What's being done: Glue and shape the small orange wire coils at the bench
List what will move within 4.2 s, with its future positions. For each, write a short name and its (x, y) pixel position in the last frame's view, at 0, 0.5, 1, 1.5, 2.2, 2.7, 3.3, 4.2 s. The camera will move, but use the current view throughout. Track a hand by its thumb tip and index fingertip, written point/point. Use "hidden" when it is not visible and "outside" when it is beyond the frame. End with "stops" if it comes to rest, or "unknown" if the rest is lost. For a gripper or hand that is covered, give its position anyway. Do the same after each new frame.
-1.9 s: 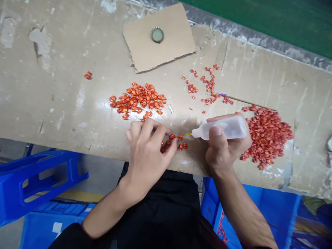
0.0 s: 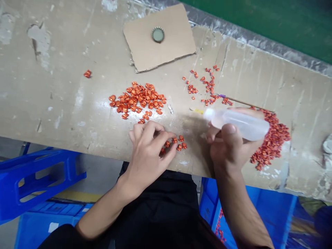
translucent glue bottle with yellow nozzle: (218, 115) (224, 101) (179, 107) stops

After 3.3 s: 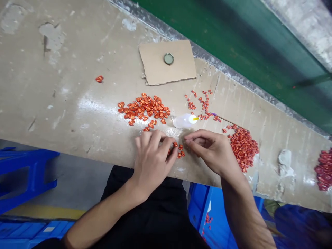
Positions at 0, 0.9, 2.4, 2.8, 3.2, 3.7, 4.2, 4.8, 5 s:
thin wooden stick with purple tip: (230, 122) (230, 122) (230, 122) (230, 122) (229, 122) (228, 121) (227, 120) (232, 116) (232, 116)
left hand: (174, 146)/(173, 146) (175, 145)/(175, 144) (171, 146)/(174, 146) (172, 145)/(171, 148) (169, 146)/(176, 140) (171, 151)/(181, 145) (172, 152)/(180, 150) stops
right hand: (183, 140)/(183, 140) (177, 144)/(178, 147) (173, 148)/(182, 147) (169, 146)/(181, 146) (205, 128)/(203, 126) (210, 123)/(202, 105) (217, 131)/(215, 115) (203, 126)/(200, 112) (203, 139)/(196, 126)

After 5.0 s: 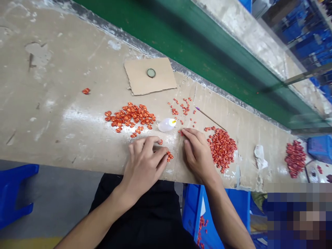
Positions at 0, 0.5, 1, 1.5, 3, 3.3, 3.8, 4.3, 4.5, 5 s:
right hand: (187, 141)/(180, 130) (183, 140)/(180, 139) (180, 146)/(180, 145) (184, 127)/(182, 124) (172, 150)/(170, 147) (176, 147)/(172, 146) (176, 152)/(175, 155) (165, 155)/(168, 156) (164, 154)/(168, 154) (165, 153)/(169, 152)

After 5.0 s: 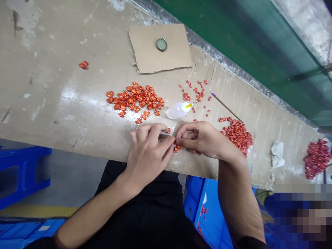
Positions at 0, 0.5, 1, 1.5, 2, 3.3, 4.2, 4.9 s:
left hand: (170, 143)/(172, 142) (170, 142)/(172, 142) (169, 144)/(173, 143) (175, 150)/(177, 146) (175, 149)/(178, 148) (178, 147)/(183, 144) (170, 152)/(175, 151) (172, 152)/(174, 153)
right hand: (173, 144)/(178, 143) (176, 143)/(177, 142) (200, 133)/(200, 136) (194, 140)/(191, 140) (193, 146)/(193, 149) (187, 148)/(188, 150) (191, 131)/(186, 128) (182, 154)/(185, 154)

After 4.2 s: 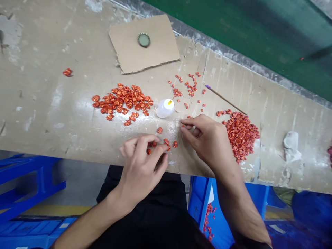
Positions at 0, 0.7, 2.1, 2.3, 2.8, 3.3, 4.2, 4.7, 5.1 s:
small orange coil: hidden hidden hidden hidden (154, 144) (154, 143) (160, 150) stops
left hand: (163, 152)/(167, 150) (166, 152)/(167, 153) (166, 154)/(169, 155) (166, 155)/(168, 156) (152, 154)/(155, 148) (152, 152)/(155, 147) (157, 152)/(160, 149) stops
right hand: (184, 129)/(179, 125) (175, 154)/(179, 153) (166, 154)/(181, 151) (165, 154)/(179, 152) (192, 126)/(194, 127) (188, 134)/(188, 135) (172, 150)/(171, 153) (170, 159)/(169, 159) (167, 156)/(171, 159)

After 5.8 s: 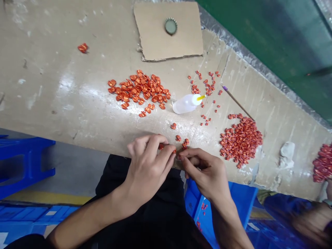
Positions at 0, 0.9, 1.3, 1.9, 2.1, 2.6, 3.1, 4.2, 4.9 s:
left hand: (170, 152)/(173, 151) (168, 154)/(171, 152) (172, 158)/(175, 156) (172, 157)/(174, 157) (172, 157)/(175, 157) (171, 157)/(175, 157) (171, 157)/(173, 158) (157, 152)/(161, 148) (161, 153)/(168, 150)
right hand: (179, 157)/(177, 158) (179, 159)/(176, 161) (178, 158)/(178, 160) (177, 157)/(176, 158) (177, 158)/(174, 159) (177, 158)/(174, 159) (175, 157)/(176, 157) (210, 126)/(209, 124) (200, 145)/(205, 146)

